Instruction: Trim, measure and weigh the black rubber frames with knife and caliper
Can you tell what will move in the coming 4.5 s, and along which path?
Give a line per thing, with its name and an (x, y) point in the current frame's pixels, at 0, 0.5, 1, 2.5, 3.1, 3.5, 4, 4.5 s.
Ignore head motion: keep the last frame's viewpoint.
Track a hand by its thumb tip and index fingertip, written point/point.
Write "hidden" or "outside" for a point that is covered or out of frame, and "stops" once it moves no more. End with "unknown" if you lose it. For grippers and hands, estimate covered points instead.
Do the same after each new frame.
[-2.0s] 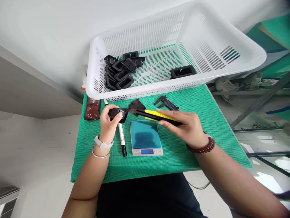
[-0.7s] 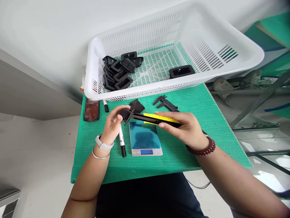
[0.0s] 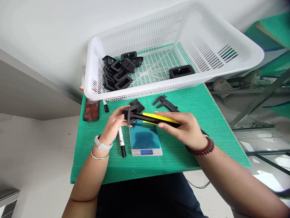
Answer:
black rubber frame: (130, 114) (128, 112) (119, 112) (118, 109) (120, 111) (121, 114) (121, 115) (118, 112)
yellow and black utility knife: (157, 120) (156, 120) (158, 115) (154, 122) (154, 121) (156, 118) (158, 114) (153, 124)
left hand: (124, 113)/(130, 107) (127, 119)/(132, 108) (120, 120)/(120, 104) (120, 114)/(114, 98) (121, 116)/(117, 98) (123, 120)/(120, 99) (121, 119)/(122, 102) (119, 116)/(118, 100)
right hand: (157, 124)/(153, 114) (157, 125)/(153, 114) (160, 121)/(157, 111) (157, 126)/(152, 117) (157, 125)/(151, 116) (159, 122)/(153, 113) (159, 118)/(156, 108) (156, 128)/(149, 119)

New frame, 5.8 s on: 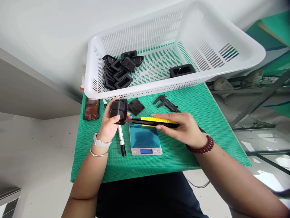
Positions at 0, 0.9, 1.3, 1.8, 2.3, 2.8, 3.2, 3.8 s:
black rubber frame: (119, 111) (119, 113) (121, 115) (121, 115) (118, 116) stops
yellow and black utility knife: (154, 122) (158, 114) (159, 111) (160, 110) (158, 114) (159, 111) (160, 112) (160, 116)
left hand: (120, 115)/(117, 99) (119, 118)/(120, 100) (118, 120)/(121, 101) (119, 121)/(122, 102) (114, 121)/(124, 103) (113, 122)/(125, 104) stops
right hand: (157, 126)/(151, 116) (158, 119)/(155, 109) (160, 117)/(157, 106) (161, 116)/(158, 105) (160, 118)/(157, 107) (161, 117)/(158, 106) (161, 118)/(158, 107) (161, 120)/(157, 109)

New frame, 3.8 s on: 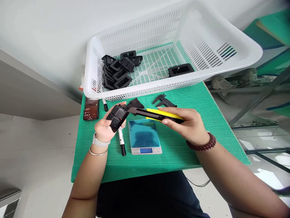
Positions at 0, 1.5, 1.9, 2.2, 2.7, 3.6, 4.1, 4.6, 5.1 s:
black rubber frame: (117, 117) (125, 119) (130, 117) (128, 116) (113, 105) (117, 111) stops
left hand: (112, 122)/(125, 104) (123, 127)/(130, 104) (124, 123)/(129, 104) (120, 116)/(124, 102) (103, 104)/(107, 102) (107, 104)/(114, 106) (106, 104)/(113, 106) stops
right hand: (160, 120)/(156, 109) (157, 123)/(151, 115) (158, 121)/(153, 114) (157, 124)/(151, 115) (158, 119)/(155, 110) (157, 121)/(153, 112) (159, 119)/(155, 108) stops

